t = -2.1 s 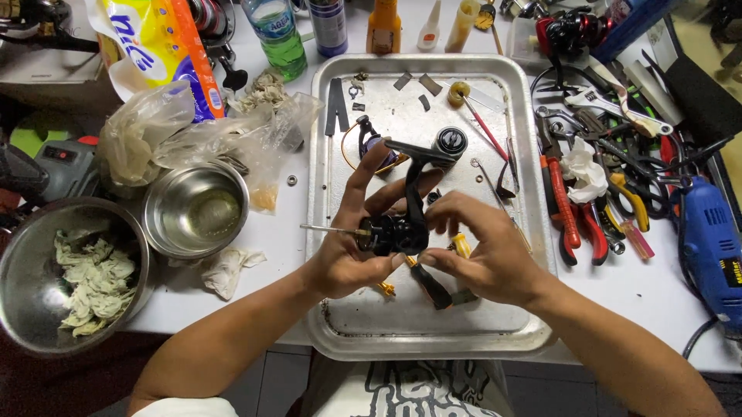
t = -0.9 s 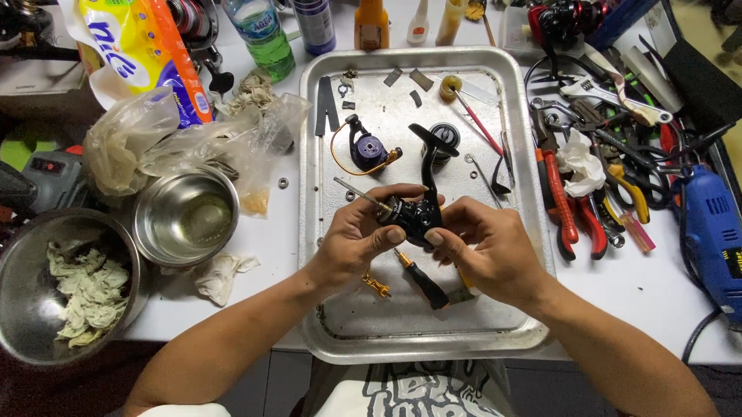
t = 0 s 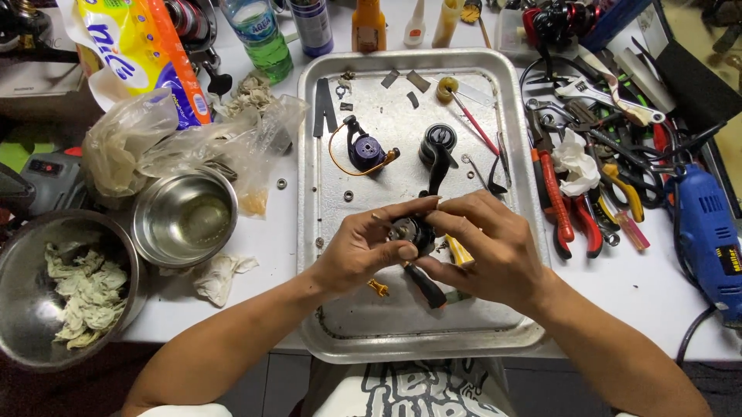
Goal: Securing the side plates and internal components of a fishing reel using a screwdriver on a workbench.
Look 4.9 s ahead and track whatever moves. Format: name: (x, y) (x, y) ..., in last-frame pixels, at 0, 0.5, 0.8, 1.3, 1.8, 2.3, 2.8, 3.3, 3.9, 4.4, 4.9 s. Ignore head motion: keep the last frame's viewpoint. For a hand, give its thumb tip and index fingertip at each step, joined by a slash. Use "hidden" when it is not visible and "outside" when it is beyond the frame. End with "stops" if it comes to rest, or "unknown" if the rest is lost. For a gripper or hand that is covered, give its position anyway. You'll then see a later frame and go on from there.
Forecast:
left hand: (415, 245)/(428, 197) (408, 237)/(431, 193) (408, 230)/(428, 180) (417, 255)/(429, 187) (416, 248)/(428, 199) (413, 231)/(421, 190) (422, 242)/(427, 196) (424, 258)/(419, 170) (426, 282)/(418, 177) (428, 277)/(424, 185) (428, 268)/(417, 174)
right hand: (414, 252)/(422, 219) (411, 253)/(420, 211) (412, 246)/(421, 206) (414, 247)/(420, 212) (416, 252)/(420, 216) (415, 252)/(421, 211) (418, 251)/(420, 214) (426, 246)/(422, 205) (426, 257)/(425, 238) (422, 255)/(426, 233) (423, 253)/(423, 221)

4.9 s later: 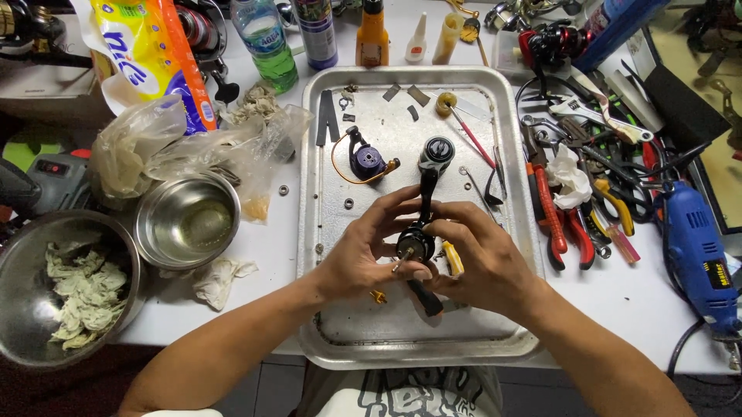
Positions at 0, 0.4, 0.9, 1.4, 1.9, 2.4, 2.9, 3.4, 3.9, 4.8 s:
black fishing reel body: (415, 241) (414, 238) (407, 228) (408, 230) (409, 237) (409, 235) (406, 231) (403, 225) (396, 229) (401, 245)
black reel side plate with gear: hidden hidden hidden hidden hidden hidden (425, 235) (435, 233) (462, 213) (484, 226)
left hand: (426, 274)/(417, 183) (423, 261)/(415, 182) (413, 239)/(413, 189) (416, 248)/(415, 196) (422, 259)/(420, 198) (421, 255)/(417, 195) (417, 248)/(415, 184) (411, 241)/(408, 181) (374, 209)/(413, 182) (374, 239)/(419, 201)
right hand: (421, 260)/(422, 228) (421, 257)/(422, 222) (419, 256)/(413, 210) (424, 255)/(416, 214) (427, 255)/(413, 219) (435, 254)/(412, 216) (433, 248)/(413, 211) (438, 248)/(429, 204) (469, 229)/(476, 162) (505, 240)/(502, 173)

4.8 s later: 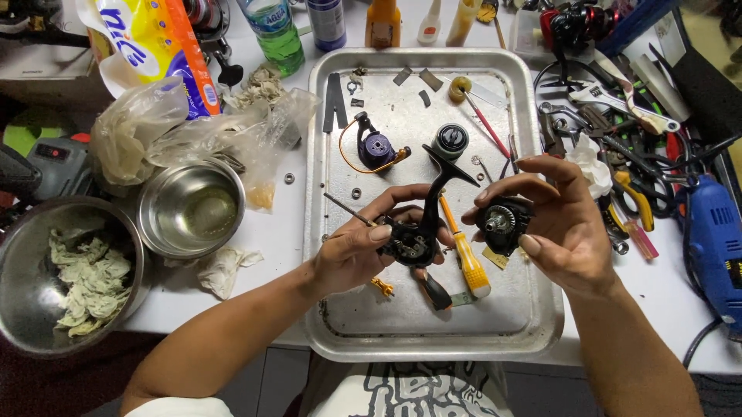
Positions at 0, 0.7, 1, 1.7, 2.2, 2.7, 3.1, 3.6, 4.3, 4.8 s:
black fishing reel body: (413, 240) (339, 173) (315, 165) (378, 206) (391, 233) (390, 234) (390, 234) (391, 232) (387, 214) (391, 221)
black reel side plate with gear: (502, 222) (537, 182) (512, 184) (496, 191) (492, 195) (484, 197) (482, 200) (481, 201) (466, 204) (465, 212)
left hand: (385, 234)/(432, 193) (285, 158)/(339, 121) (246, 141)/(311, 109) (356, 231)/(386, 154) (366, 261)/(407, 182) (364, 259)/(407, 183) (362, 257)/(411, 180) (363, 256)/(409, 179) (343, 204)/(405, 162) (349, 213)/(409, 169)
right hand: (524, 238)/(523, 166) (559, 199)/(576, 132) (531, 200)/(543, 139) (514, 207)/(523, 145) (508, 209)/(515, 149) (501, 212)/(507, 150) (500, 212)/(505, 152) (497, 216)/(503, 154) (474, 221)/(478, 159) (473, 233)/(450, 192)

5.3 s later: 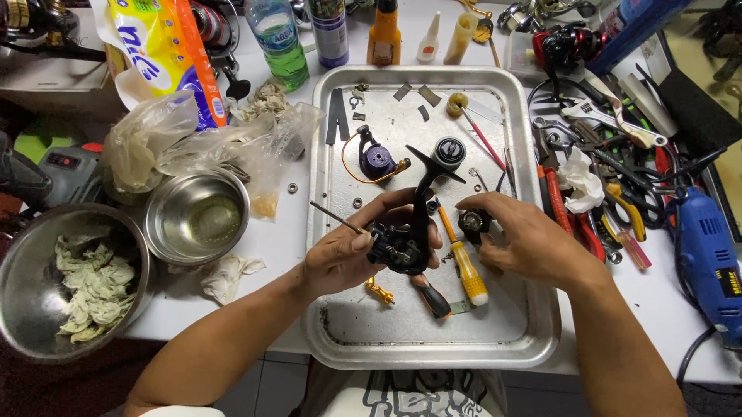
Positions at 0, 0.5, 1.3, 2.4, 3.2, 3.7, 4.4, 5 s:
black fishing reel body: (402, 247) (397, 245) (397, 231) (387, 215) (388, 217) (392, 213) (393, 214) (396, 221)
left hand: (363, 240)/(427, 191) (358, 242)/(418, 203) (362, 213)/(410, 201) (352, 210)/(403, 164) (358, 209)/(404, 162) (362, 208)/(406, 163) (371, 231)/(405, 163) (377, 242)/(411, 167)
right hand: (487, 244)/(459, 205) (484, 219)/(466, 190) (500, 199)/(486, 191) (491, 207)/(482, 185) (507, 213)/(488, 177) (487, 244)/(471, 188) (476, 251)/(465, 188) (478, 251)/(462, 189)

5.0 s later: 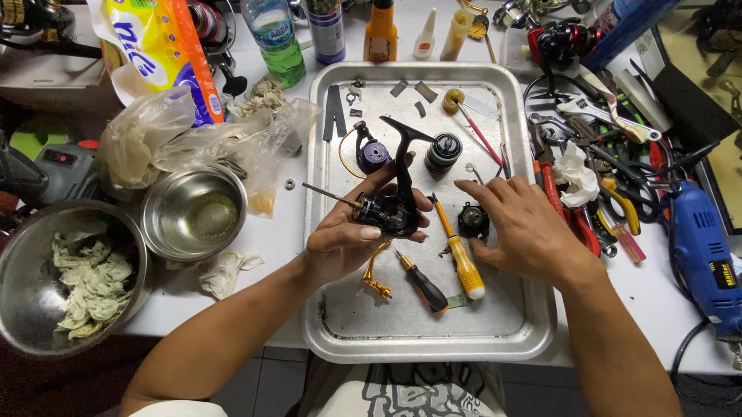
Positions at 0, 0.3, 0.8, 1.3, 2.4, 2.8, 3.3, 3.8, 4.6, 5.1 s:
black fishing reel body: (393, 214) (394, 220) (393, 209) (396, 220) (397, 218) (400, 221) (390, 217) (383, 207) (388, 230) (392, 239)
black reel side plate with gear: (473, 220) (471, 218) (470, 211) (443, 234) (435, 237) (444, 241) (471, 202) (469, 209) (468, 217) (463, 220)
left hand: (374, 235)/(407, 161) (372, 238)/(414, 165) (408, 232)/(411, 167) (427, 249)/(425, 188) (414, 235)/(423, 185) (414, 236)/(424, 190) (358, 179)/(413, 176) (367, 180)/(393, 167) (405, 208)/(395, 212) (408, 228)/(397, 197)
right hand: (475, 246)/(458, 184) (474, 242)/(459, 178) (475, 239)/(468, 167) (443, 255)/(443, 195) (444, 265)/(434, 207) (438, 269)/(440, 218) (469, 225)/(479, 188) (468, 234)/(475, 194) (471, 242)/(469, 199) (463, 247)/(461, 196)

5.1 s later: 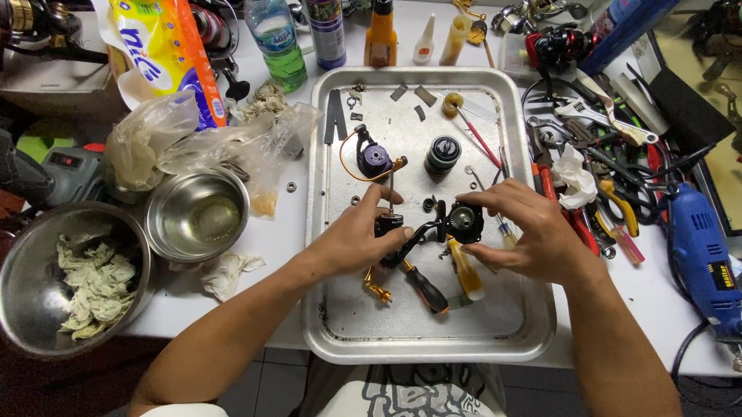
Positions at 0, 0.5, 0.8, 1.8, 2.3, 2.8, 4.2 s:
black fishing reel body: (393, 240) (401, 236) (409, 227) (403, 202) (408, 207) (408, 208) (421, 214)
black reel side plate with gear: (463, 221) (465, 214) (467, 213) (474, 206) (471, 213) (471, 200) (478, 199)
left hand: (408, 229)/(398, 199) (409, 231)/(404, 197) (403, 214)/(407, 183) (387, 200)/(392, 162) (393, 203)/(399, 169) (396, 203)/(400, 169) (403, 216)/(415, 191)
right hand: (463, 248)/(460, 197) (462, 241)/(463, 191) (463, 238)/(466, 186) (477, 232)/(473, 185) (471, 238)/(475, 197) (481, 231)/(477, 175) (506, 187)/(470, 174)

